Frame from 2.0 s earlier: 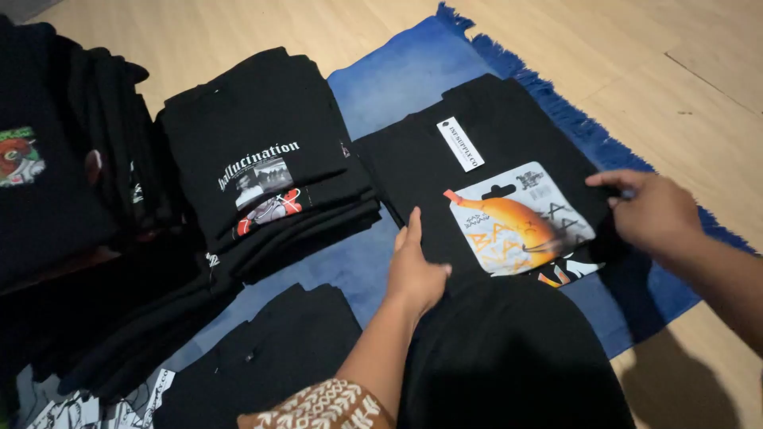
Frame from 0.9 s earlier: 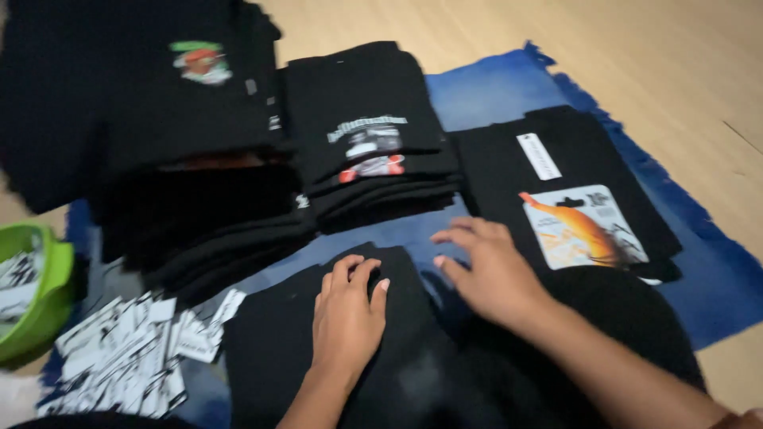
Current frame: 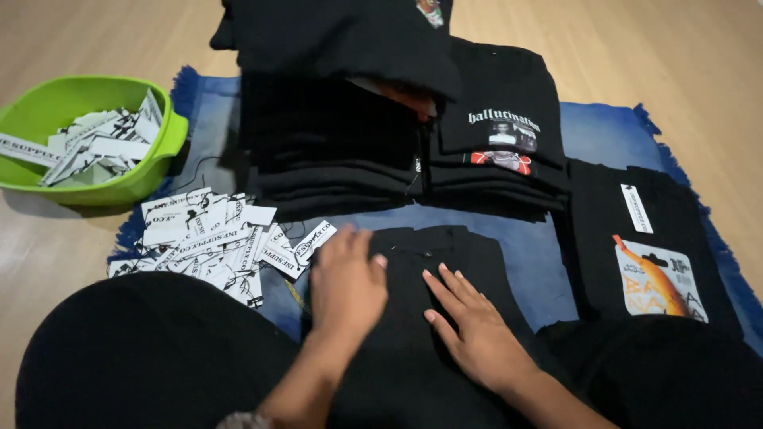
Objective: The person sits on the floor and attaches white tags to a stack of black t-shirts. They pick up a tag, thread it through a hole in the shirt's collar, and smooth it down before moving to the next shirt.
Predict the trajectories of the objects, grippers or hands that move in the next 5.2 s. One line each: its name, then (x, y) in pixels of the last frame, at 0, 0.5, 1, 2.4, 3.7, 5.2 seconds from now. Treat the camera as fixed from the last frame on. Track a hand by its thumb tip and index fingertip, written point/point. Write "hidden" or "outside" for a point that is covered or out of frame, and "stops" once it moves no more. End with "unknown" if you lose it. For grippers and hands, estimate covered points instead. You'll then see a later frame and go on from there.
white paper brand tag: (315, 241) (309, 243) (306, 239) (309, 231) (450, 317) (420, 301)
left hand: (378, 262)/(366, 234) (313, 252)/(290, 256) (306, 259)/(280, 248) (287, 247)/(255, 244) (455, 294)/(445, 285) (416, 265)/(418, 262)
right hand: (429, 319)/(426, 276) (426, 319)/(425, 281) (427, 318)/(425, 279) (429, 319)/(428, 280) (447, 305)/(449, 299) (462, 301)/(459, 320)

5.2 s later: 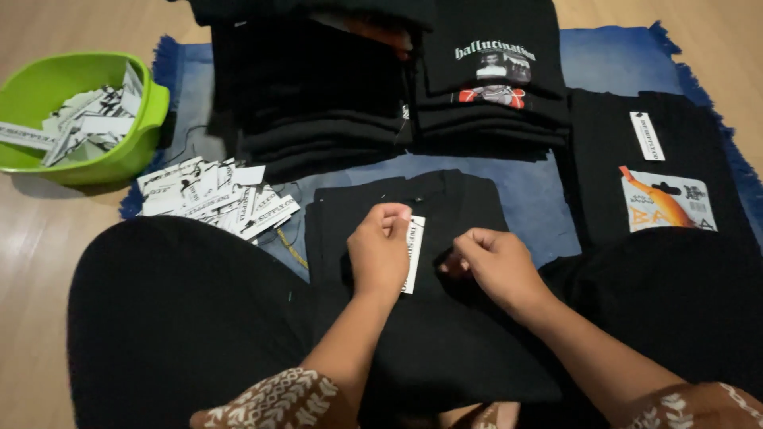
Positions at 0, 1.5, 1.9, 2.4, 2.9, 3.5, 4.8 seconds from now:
white paper brand tag: (411, 254) (369, 237) (335, 231) (340, 240) stops
plain folded black t-shirt: (427, 292) (427, 292) (427, 292) (427, 292) (427, 292) (428, 285) (431, 277)
left hand: (403, 219)/(406, 216) (345, 208)/(352, 201) (303, 206)/(311, 198) (396, 208)/(404, 194) (441, 234)/(432, 220) (415, 198)/(410, 205) (427, 202)/(420, 203)
right hand: (454, 249)/(452, 270) (458, 243)/(456, 241) (456, 248)/(456, 247) (452, 238)/(451, 235) (443, 234)/(441, 228) (437, 226)/(420, 200) (436, 207)/(435, 208)

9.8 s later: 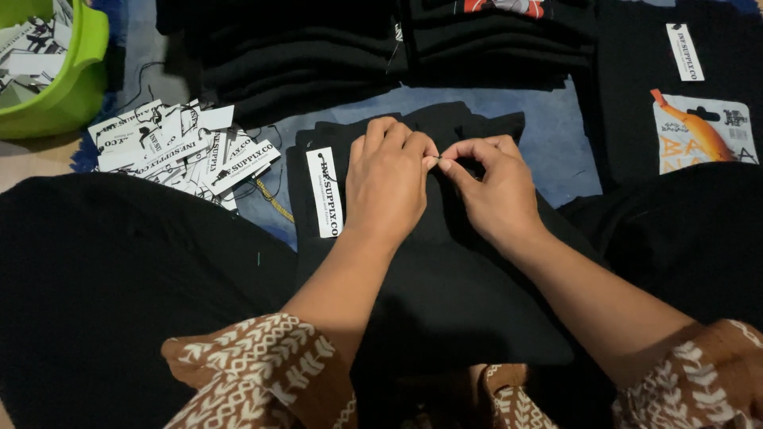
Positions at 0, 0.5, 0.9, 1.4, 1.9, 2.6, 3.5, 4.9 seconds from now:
white paper brand tag: (324, 192) (324, 192) (324, 192) (324, 192) (324, 192) (421, 155) (407, 159) (403, 152)
left hand: (429, 159)/(428, 163) (432, 163)/(431, 166) (426, 163)/(429, 163) (431, 162)/(431, 162) (436, 163)/(432, 162) (429, 160)/(419, 152) (433, 157)/(385, 128) (422, 147)/(422, 142)
right hand: (444, 167)/(447, 162) (447, 166)/(449, 169) (444, 161)/(448, 168) (452, 163)/(451, 172) (483, 144)/(475, 147) (545, 124)/(536, 136) (440, 178)/(443, 148) (467, 162)/(466, 162)

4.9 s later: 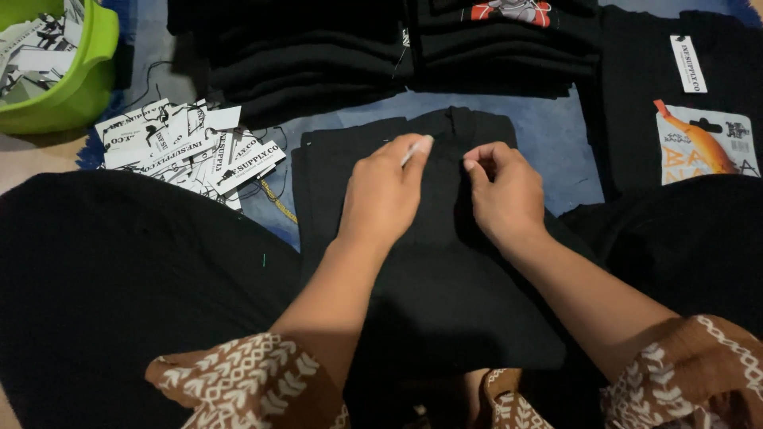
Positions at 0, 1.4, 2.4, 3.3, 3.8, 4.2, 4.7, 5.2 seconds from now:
right hand: (472, 165)/(471, 166) (423, 179)/(435, 174) (417, 179)/(452, 174) (419, 188)/(433, 181) (428, 187)/(440, 183) (422, 185)/(449, 168) (430, 181)/(454, 164) (429, 180)/(452, 171)

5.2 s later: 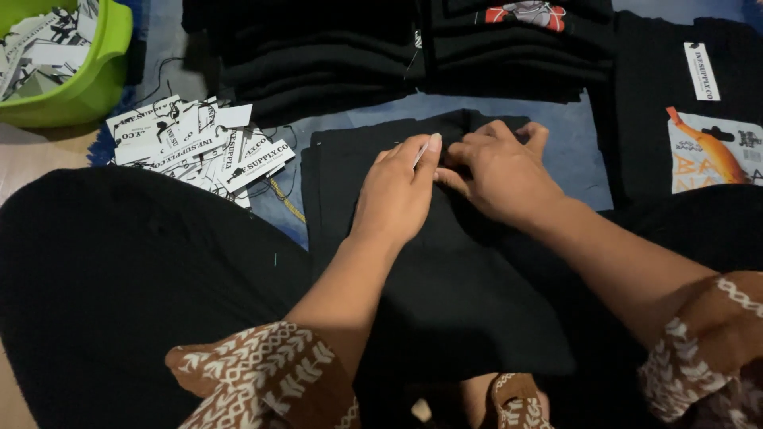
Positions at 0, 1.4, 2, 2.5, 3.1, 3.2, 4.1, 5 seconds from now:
right hand: (440, 180)/(462, 172) (485, 161)/(493, 153) (463, 159)/(459, 149) (438, 169)/(450, 143) (434, 179)/(447, 180) (436, 176)/(449, 181) (440, 178)/(453, 173) (432, 174)/(450, 145)

